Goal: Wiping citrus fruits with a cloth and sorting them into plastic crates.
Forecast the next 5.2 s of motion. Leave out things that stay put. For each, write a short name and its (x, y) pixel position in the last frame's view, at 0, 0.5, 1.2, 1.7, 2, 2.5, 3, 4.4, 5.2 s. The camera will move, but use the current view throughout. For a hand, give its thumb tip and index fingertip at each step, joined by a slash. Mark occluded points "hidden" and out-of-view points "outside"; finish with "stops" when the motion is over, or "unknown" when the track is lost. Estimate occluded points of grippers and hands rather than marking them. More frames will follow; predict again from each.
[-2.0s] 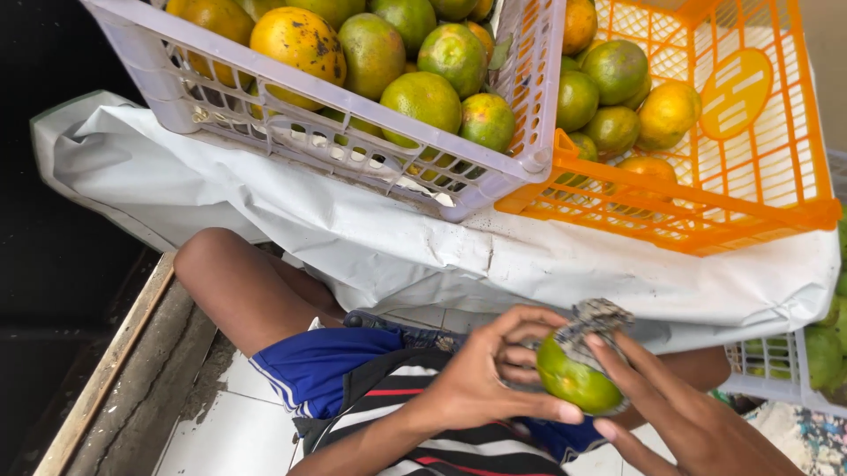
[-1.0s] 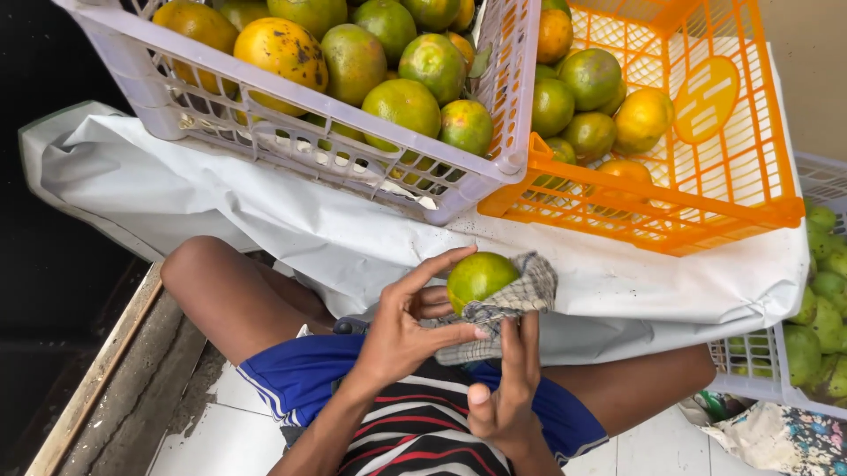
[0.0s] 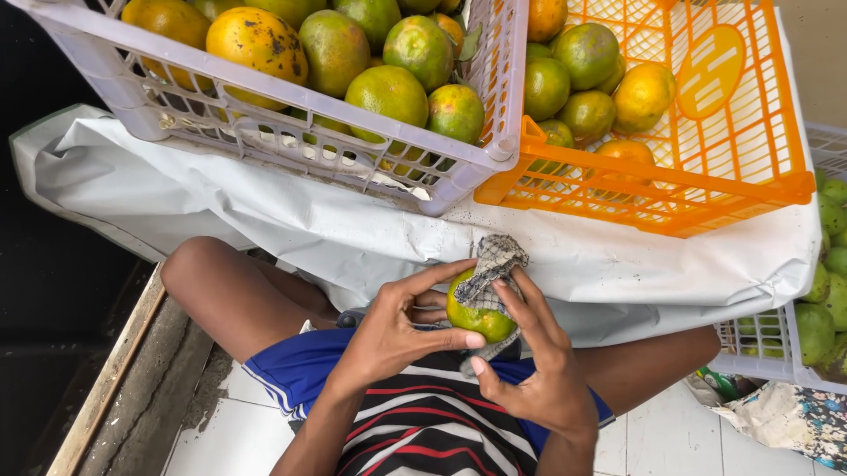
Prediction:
green-yellow citrus fruit: (482, 307) (487, 346) (491, 347) (506, 323) (499, 318) (497, 325) (501, 320) (493, 321) (501, 342)
checkered cloth: (494, 270) (492, 300) (519, 294) (482, 266) (487, 274) (499, 281) (483, 279) (492, 296) (509, 315)
left hand: (477, 351)/(476, 267) (463, 364)/(471, 277) (474, 292)/(483, 337) (473, 318)/(495, 293) (470, 327)/(499, 289) (481, 332)/(495, 297) (471, 330)/(481, 300) (461, 339)/(495, 284) (461, 347)/(518, 314)
right hand: (476, 364)/(493, 287) (472, 378)/(485, 305) (453, 377)/(506, 317) (461, 350)/(524, 285) (466, 351)/(521, 283) (465, 356)/(518, 287) (468, 353)/(516, 282) (465, 355)/(515, 285) (518, 368)/(513, 299)

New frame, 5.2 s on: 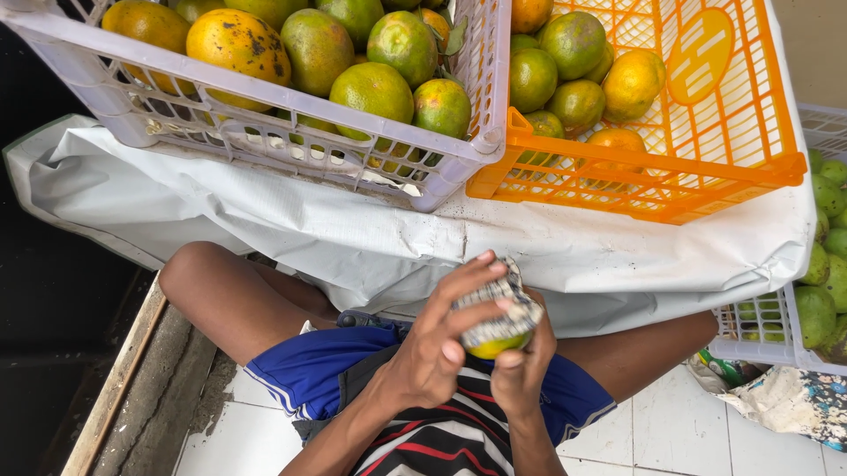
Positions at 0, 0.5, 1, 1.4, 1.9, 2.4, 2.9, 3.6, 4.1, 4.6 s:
green-yellow citrus fruit: (495, 333) (501, 299) (479, 315) (475, 319) (483, 327) (481, 316) (476, 317) stops
checkered cloth: (499, 304) (479, 272) (482, 272) (479, 279) (485, 288) (486, 271) (481, 272) (479, 270) (467, 270) (469, 272)
left hand: (452, 337)/(508, 303) (445, 305)/(482, 262) (432, 306)/(488, 275) (421, 305)/(489, 277) (431, 309)/(496, 283) (429, 305)/(482, 266) (426, 292)/(487, 260) (421, 290)/(480, 263) (414, 288)/(473, 259) (419, 294)/(472, 257)
right hand: (511, 357)/(506, 290) (469, 328)/(535, 286) (458, 338)/(505, 298) (456, 348)/(509, 299) (530, 326)/(504, 323) (460, 347)/(502, 289) (460, 344)/(512, 294) (456, 350)/(515, 297) (452, 347)/(495, 286) (444, 344)/(503, 286)

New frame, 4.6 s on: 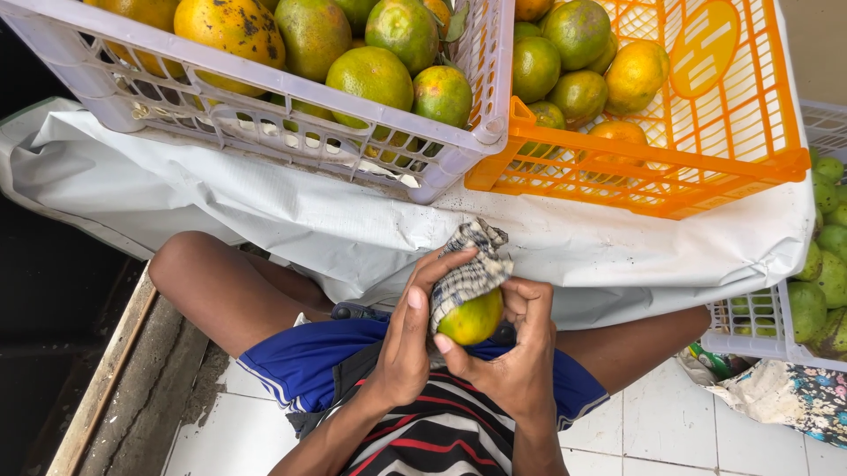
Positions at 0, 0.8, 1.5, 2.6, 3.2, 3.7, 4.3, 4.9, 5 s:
green-yellow citrus fruit: (470, 312) (455, 315) (463, 314) (463, 315) (447, 312) (450, 308) (449, 311) (451, 320) (443, 319)
left hand: (419, 291)/(473, 253) (411, 274)/(469, 244) (416, 276)/(473, 246) (440, 291)/(479, 266) (418, 274)/(461, 256) (416, 272)/(460, 247) (413, 270)/(462, 248) (421, 277)/(469, 251) (416, 269)/(466, 247)
right hand: (442, 342)/(503, 283) (447, 347)/(477, 282) (447, 342)/(491, 296) (449, 336)/(480, 289) (436, 343)/(472, 285) (442, 337)/(477, 286) (442, 340)/(477, 288) (452, 340)/(456, 310) (431, 354)/(462, 295)

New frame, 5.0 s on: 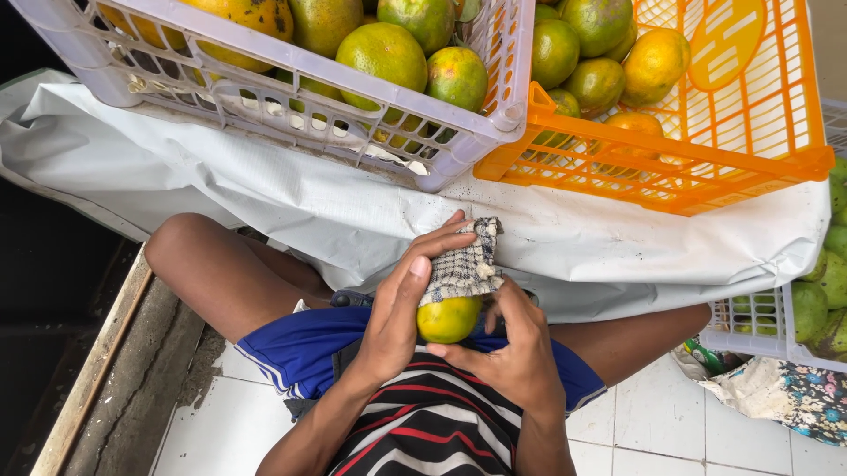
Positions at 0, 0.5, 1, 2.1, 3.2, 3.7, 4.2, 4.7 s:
green-yellow citrus fruit: (449, 312) (481, 301) (475, 302) (489, 291) (814, 39) (699, 139) (697, 153) (697, 153)
checkered cloth: (463, 262) (487, 267) (481, 255) (481, 248) (473, 245) (464, 244) (461, 254) outside
left hand: (425, 261)/(477, 240) (448, 277)/(492, 243) (437, 263)/(483, 235) (452, 271)/(482, 235) (443, 219)/(476, 194) (436, 222)/(473, 196) (433, 231)/(474, 204) unknown
right hand: (436, 347)/(469, 287) (471, 313)/(494, 259) (448, 330)/(509, 292) (455, 315)/(518, 253) (781, 111)/outside (738, 162)/(707, 125) (739, 132)/(712, 76) (744, 69)/(758, 5)

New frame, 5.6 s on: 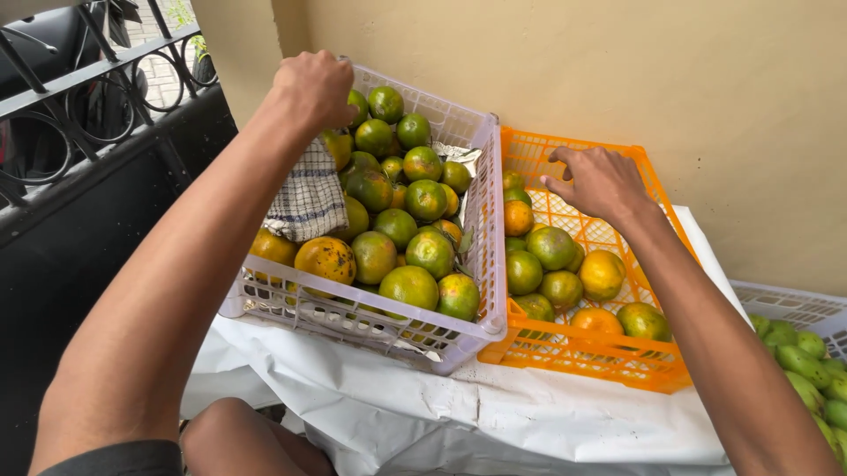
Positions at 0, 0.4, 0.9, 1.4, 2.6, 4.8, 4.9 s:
checkered cloth: (308, 192) (308, 194) (327, 209) (327, 211) (320, 199) (278, 464) (364, 471)
green citrus fruit with a scar: (385, 104) (385, 104) (385, 104) (381, 98) (462, 157) (744, 428) outside
left hand: (341, 108)/(321, 107) (335, 112)/(336, 108) (356, 137)/(356, 125) (359, 135)/(358, 117) (366, 131)/(360, 125) (328, 397)/(335, 330) (364, 449)/(364, 383)
right hand: (549, 181)/(560, 159) (484, 140)/(488, 117) (412, 112)/(400, 86) (404, 117)/(377, 88) (491, 140)/(446, 163) (835, 433)/(657, 387) outside/(656, 426)

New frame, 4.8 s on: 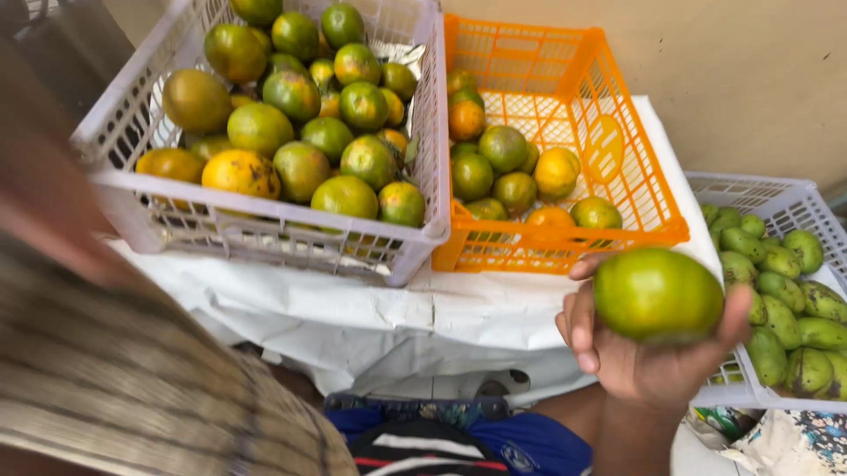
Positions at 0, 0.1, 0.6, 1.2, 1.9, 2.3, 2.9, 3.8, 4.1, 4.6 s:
checkered cloth: (152, 377) (278, 376) (444, 364) (460, 327) (414, 385) (413, 398) (456, 362) (492, 383) (497, 394) (511, 366)
green citrus fruit with a scar: (656, 295) (632, 360) (489, 380) (456, 362) (448, 358) (429, 343) (424, 346) (406, 334) (412, 342) (411, 345)
left hand: (212, 306)/(208, 236) (279, 356)/(269, 292) (431, 353)/(451, 346) (450, 375)/(459, 343) (462, 393)/(456, 352) (439, 371)/(441, 332) (428, 374)/(434, 332) (418, 365)/(422, 321) (426, 374)/(425, 318) (425, 369)/(423, 327)
right hand: (742, 291)/(586, 270) (700, 386)/(587, 307) (479, 404)/(485, 340) (437, 389)/(484, 337) (429, 392)/(468, 330) (449, 377)/(472, 308) (469, 359)/(483, 346) (502, 368)/(519, 324) (500, 375)/(518, 329) (521, 357)/(546, 322)

